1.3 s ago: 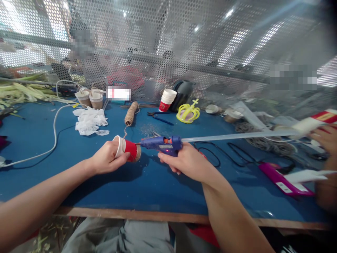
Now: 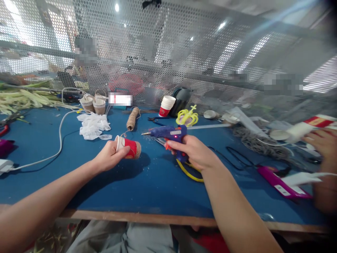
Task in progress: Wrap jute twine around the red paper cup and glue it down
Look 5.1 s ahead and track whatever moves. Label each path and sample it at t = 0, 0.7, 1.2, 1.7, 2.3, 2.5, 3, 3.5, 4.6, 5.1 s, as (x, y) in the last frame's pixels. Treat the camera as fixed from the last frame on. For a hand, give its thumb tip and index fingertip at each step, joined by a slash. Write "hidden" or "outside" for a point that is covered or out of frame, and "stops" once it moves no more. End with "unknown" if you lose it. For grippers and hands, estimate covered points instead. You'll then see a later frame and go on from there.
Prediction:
red paper cup with twine wrapping: (129, 148) (131, 151) (134, 155) (134, 158) (133, 159) stops
blue hot glue gun: (170, 134) (163, 129) (163, 133) stops
jute twine strand: (125, 134) (125, 134) (125, 134) (143, 145) (148, 144) (148, 144) (148, 145) (147, 145) (143, 143) (141, 143)
left hand: (128, 147)/(123, 156) (132, 150)/(130, 159) (134, 158)/(131, 167) (136, 156)/(128, 167) (136, 155)/(130, 163) (136, 154)/(130, 164) (136, 156)/(131, 162) (138, 158)/(132, 167) (137, 162)/(131, 172) (137, 160)/(133, 169)
right hand: (166, 142)/(167, 144) (163, 132)/(165, 130) (134, 142)/(135, 148) (140, 140)/(141, 140) (145, 135)/(148, 137) (145, 136)/(148, 137) (146, 136)/(149, 137) (143, 138)/(146, 139) (139, 144)/(141, 146) (136, 146)/(140, 147)

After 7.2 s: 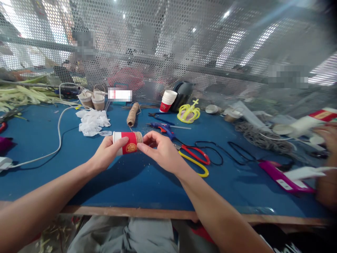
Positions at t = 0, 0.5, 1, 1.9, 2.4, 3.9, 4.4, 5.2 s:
red paper cup with twine wrapping: (128, 143) (129, 143) (129, 143) (129, 143) (133, 144) (135, 164) (133, 151) (130, 148)
jute twine strand: (134, 132) (134, 132) (135, 132) (132, 132) (131, 131) (129, 139) (127, 131) (127, 131)
left hand: (130, 137)/(134, 141) (131, 141)/(135, 144) (131, 142)/(135, 146) (133, 142)/(135, 146) (135, 154)/(136, 160) (140, 151)/(132, 163) (134, 145)/(126, 158) (129, 139)/(125, 152)
right hand: (138, 145)/(143, 145) (140, 147)/(145, 147) (140, 146)/(145, 147) (137, 145)/(145, 146) (144, 134)/(146, 141) (136, 154)/(132, 144) (163, 129)/(165, 128) (159, 140)/(158, 140)

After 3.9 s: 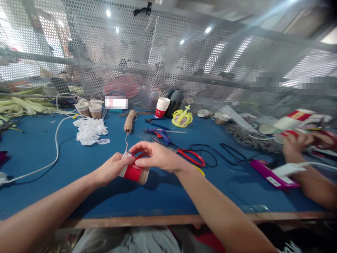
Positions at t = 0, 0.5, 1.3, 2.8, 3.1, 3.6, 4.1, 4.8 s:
red paper cup with twine wrapping: (134, 171) (131, 158) (128, 155) (124, 153) stops
blue hot glue gun: (160, 134) (159, 132) (160, 137) (154, 147) stops
jute twine strand: (127, 146) (125, 139) stops
left hand: (138, 158)/(131, 170) (132, 152)/(125, 166) (127, 146)/(123, 159) (125, 144)/(124, 154) (124, 143)/(123, 154) (125, 146)/(120, 158) (125, 146)/(118, 159) (125, 144)/(122, 155)
right hand: (135, 161)/(130, 152) (159, 135)/(161, 133) (155, 146)/(155, 146) (154, 156)/(158, 162) (155, 156)/(159, 161) (155, 153)/(163, 161) (156, 154)/(165, 161) (155, 156)/(162, 163)

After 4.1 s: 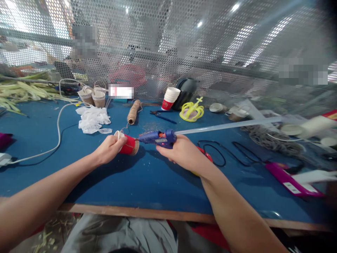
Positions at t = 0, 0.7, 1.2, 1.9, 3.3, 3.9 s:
blue hot glue gun: (160, 138) (159, 140) (159, 139) (160, 140) (159, 140) (166, 127)
right hand: (159, 147)/(168, 156) (158, 149)/(165, 158) (159, 147)/(165, 156) (159, 148)/(168, 157) (159, 149)/(168, 158) (162, 134)/(166, 138)

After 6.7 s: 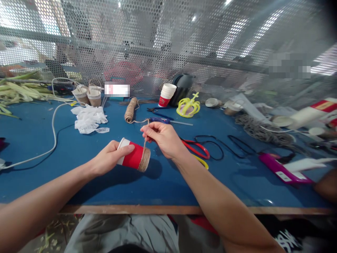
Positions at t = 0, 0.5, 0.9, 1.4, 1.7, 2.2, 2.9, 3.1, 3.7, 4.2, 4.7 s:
red paper cup with twine wrapping: (134, 155) (134, 154) (134, 153) (133, 153) (132, 153) (132, 151) (125, 139) (125, 139) (128, 137) (126, 140) (128, 147)
jute twine strand: (145, 138) (144, 135) (143, 134) (144, 133) (143, 133) (141, 132) (126, 126) (125, 126) (127, 125) stops
left hand: (136, 146)/(128, 160) (136, 149)/(127, 162) (134, 149)/(128, 164) (133, 148)/(126, 163) (132, 148)/(125, 163) (131, 144)/(127, 160) (125, 129)/(129, 136) (127, 129)/(130, 138) (131, 142)/(134, 145) (131, 137)/(130, 143) (133, 140)/(130, 153)
right hand: (141, 128)/(143, 132) (139, 130)/(140, 134) (139, 132)/(139, 136) (139, 131)/(140, 135) (137, 133)/(139, 138) (135, 135)/(138, 139) (135, 139)/(135, 138) (135, 141)/(135, 139) (141, 128)/(143, 135) (142, 130)/(141, 133) (136, 137)/(128, 142)

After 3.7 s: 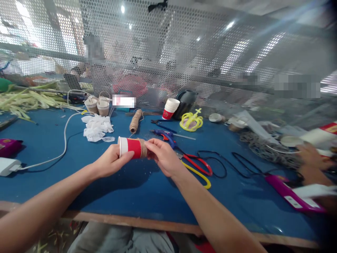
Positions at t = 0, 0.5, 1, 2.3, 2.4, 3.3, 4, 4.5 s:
red paper cup with twine wrapping: (133, 148) (130, 151) (131, 158) hidden hidden (134, 147) stops
blue hot glue gun: (167, 136) (167, 136) (167, 136) (172, 137) (170, 142) (164, 152) stops
left hand: (135, 153)/(138, 157) (135, 148)/(133, 155) (136, 152)/(133, 164) unknown
right hand: (145, 141)/(146, 148) (146, 143)/(144, 146) (140, 149)/(132, 153) (165, 144)/(163, 148) (163, 149)/(163, 154) (161, 158)/(163, 160) stops

